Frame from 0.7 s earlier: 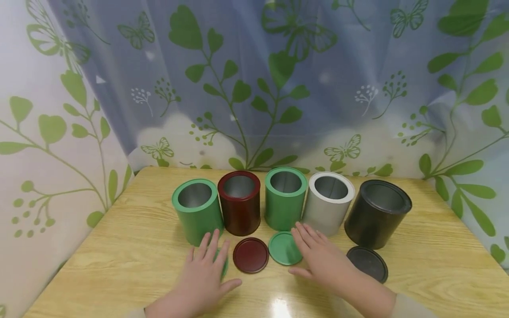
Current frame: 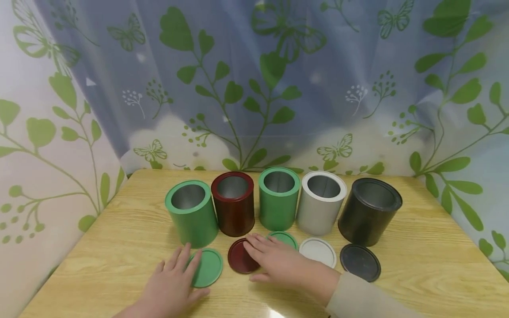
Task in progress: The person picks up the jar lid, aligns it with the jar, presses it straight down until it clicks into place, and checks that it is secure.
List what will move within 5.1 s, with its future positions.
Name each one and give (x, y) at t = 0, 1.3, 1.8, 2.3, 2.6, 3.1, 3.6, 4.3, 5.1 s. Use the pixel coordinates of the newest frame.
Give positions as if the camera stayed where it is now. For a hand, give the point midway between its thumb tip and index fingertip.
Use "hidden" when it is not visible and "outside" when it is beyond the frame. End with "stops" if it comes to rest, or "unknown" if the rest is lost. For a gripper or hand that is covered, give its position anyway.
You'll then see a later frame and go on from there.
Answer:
green round lid: (204, 268) (206, 268) (205, 267) (204, 261) (203, 254) (198, 238) (197, 224) (193, 208) (190, 196)
left hand: (209, 265) (212, 270) (212, 270) (208, 263) (207, 258) (202, 243) (200, 230) (196, 215) (193, 200)
right hand: (247, 255) (214, 268) (214, 267) (213, 260) (214, 254) (209, 240) (208, 226) (204, 210) (201, 199)

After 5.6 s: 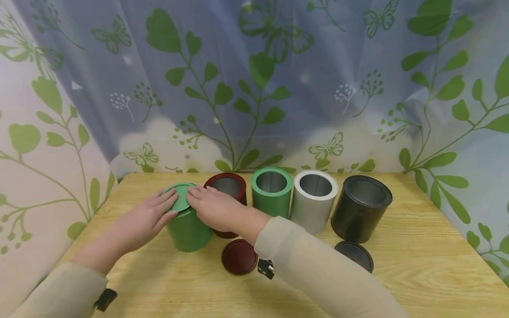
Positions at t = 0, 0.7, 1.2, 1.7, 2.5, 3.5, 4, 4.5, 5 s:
left hand: (183, 202) (185, 198) (186, 198) (187, 197) (189, 199) (192, 211) (190, 209) stops

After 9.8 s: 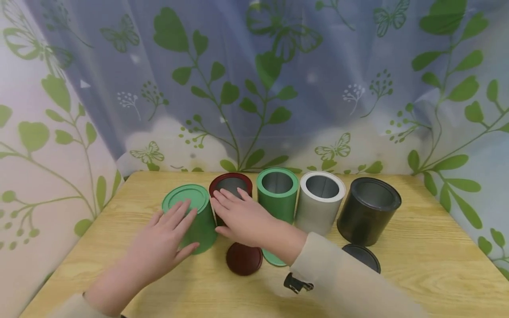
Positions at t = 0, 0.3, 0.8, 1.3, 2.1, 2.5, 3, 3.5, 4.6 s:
dark red round lid: (244, 258) (244, 258) (244, 258) (246, 257) (245, 255) (246, 252) (245, 242) (241, 223) (233, 187)
left hand: (201, 223) (211, 234) (235, 250) (243, 255) (246, 257) (247, 254) (246, 245) (242, 229) (233, 193)
right hand: (215, 213) (227, 223) (250, 241) unknown

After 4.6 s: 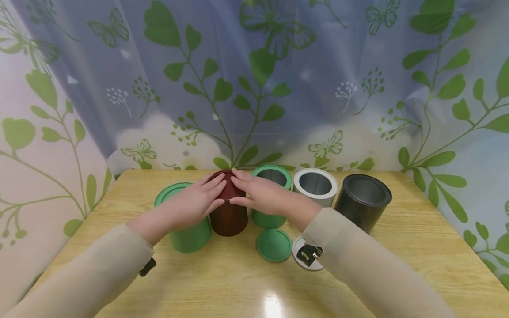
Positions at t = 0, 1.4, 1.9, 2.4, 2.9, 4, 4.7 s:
left hand: (227, 191) (228, 185) (229, 186) (229, 186) (226, 192) (226, 195) (228, 201)

